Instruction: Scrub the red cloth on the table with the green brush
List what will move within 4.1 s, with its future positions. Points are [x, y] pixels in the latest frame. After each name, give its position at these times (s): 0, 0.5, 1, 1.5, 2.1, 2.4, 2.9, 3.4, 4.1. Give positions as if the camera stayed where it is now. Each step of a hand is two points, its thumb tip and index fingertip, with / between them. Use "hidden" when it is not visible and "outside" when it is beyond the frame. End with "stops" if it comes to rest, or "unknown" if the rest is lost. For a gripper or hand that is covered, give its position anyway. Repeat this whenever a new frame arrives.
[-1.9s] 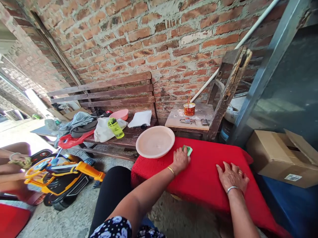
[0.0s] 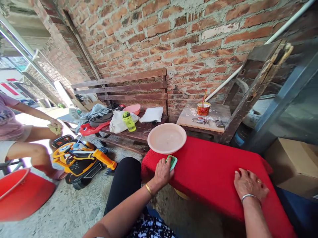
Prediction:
green scrub brush: [171, 162] [185, 172] [221, 215] [192, 172] [192, 167] [224, 174] [215, 170] [241, 175] [205, 155]
left hand: [172, 169]/[172, 158] [184, 183]/[185, 168] [218, 229]/[220, 202] [184, 171]/[184, 165] [176, 164]/[175, 164] stops
right hand: [239, 170]/[240, 170] [239, 170]/[240, 170] [240, 171]/[241, 170] [239, 171]/[239, 169] [186, 172]/[191, 165] [218, 176]/[228, 171] [208, 170]/[219, 168] [228, 171]/[244, 171] [202, 158]/[209, 153]

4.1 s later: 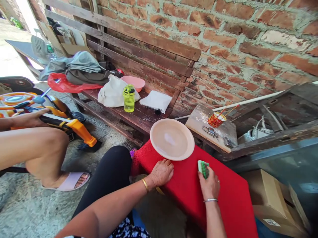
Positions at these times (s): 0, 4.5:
left hand: [172, 170]/[171, 170] [177, 182]/[179, 170]

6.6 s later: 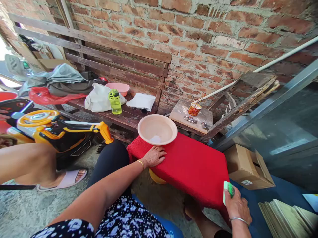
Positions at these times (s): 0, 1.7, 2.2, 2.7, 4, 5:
green scrub brush: [228, 192] hidden [177, 168] [168, 160] [174, 158] [179, 149]
left hand: [164, 158]/[167, 154] [165, 158]/[167, 155] [160, 152]/[163, 149] [141, 130]/[141, 129] [144, 134]/[144, 129] [144, 134]/[144, 129]

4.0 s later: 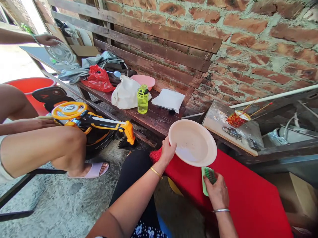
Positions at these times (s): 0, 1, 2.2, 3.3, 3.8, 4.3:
green scrub brush: [208, 180] [214, 169] [229, 159] [285, 233] [199, 181] hidden
right hand: [205, 174]/[213, 172] [213, 168]/[219, 164] [232, 163]/[232, 157] [283, 225]/[289, 227] [202, 188]/[202, 177] unknown

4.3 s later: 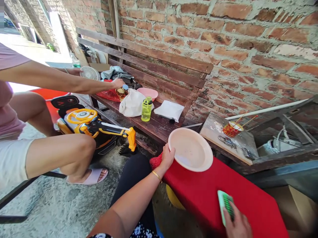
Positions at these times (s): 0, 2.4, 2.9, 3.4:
green scrub brush: hidden hidden [193, 199] outside

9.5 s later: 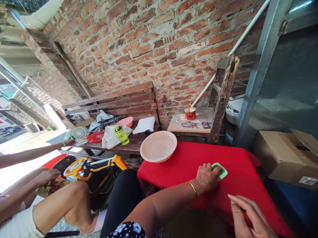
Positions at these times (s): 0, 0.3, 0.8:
green scrub brush: [219, 171] [202, 154] [234, 162]
left hand: [218, 178]/[217, 167] [203, 159]/[201, 151] [238, 170]/[234, 161]

